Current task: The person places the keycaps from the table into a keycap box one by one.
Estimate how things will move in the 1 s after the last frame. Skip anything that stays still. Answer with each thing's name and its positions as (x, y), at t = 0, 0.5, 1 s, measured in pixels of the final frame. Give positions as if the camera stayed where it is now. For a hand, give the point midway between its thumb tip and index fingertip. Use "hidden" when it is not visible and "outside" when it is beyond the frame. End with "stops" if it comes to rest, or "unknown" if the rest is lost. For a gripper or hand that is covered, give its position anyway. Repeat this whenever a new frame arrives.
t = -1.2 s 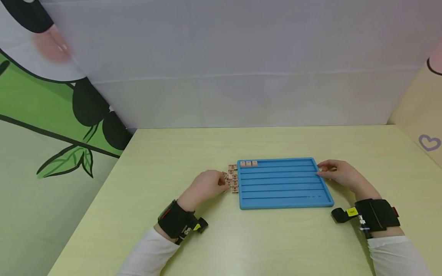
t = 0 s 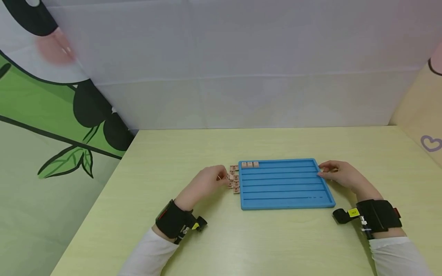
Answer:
small square beige keycap: hidden (228, 167) (225, 179)
left hand: (222, 181) (227, 168) (223, 180)
right hand: (311, 170) (311, 170) (310, 183)

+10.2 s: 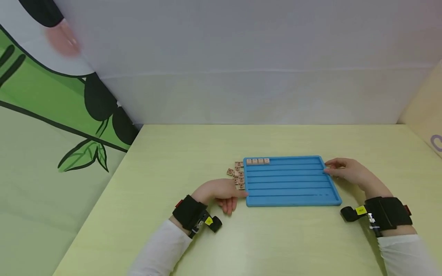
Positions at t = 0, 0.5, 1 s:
right hand: (317, 166) (295, 145) (245, 148)

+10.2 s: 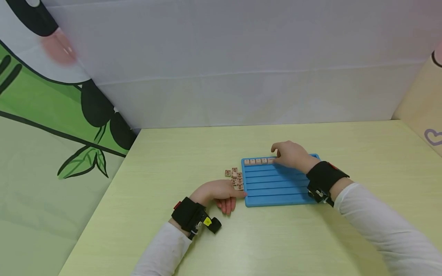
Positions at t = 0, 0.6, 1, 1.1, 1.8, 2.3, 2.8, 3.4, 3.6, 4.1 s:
beige keycap with brown print: (235, 170) (235, 170) (235, 170) (235, 170) (235, 167) (235, 160) (253, 155) (266, 155) (269, 153) hidden
right hand: (265, 156) (249, 147) (231, 157) (229, 159) (227, 168) (227, 163) (240, 160) (256, 158) (256, 155) (256, 158)

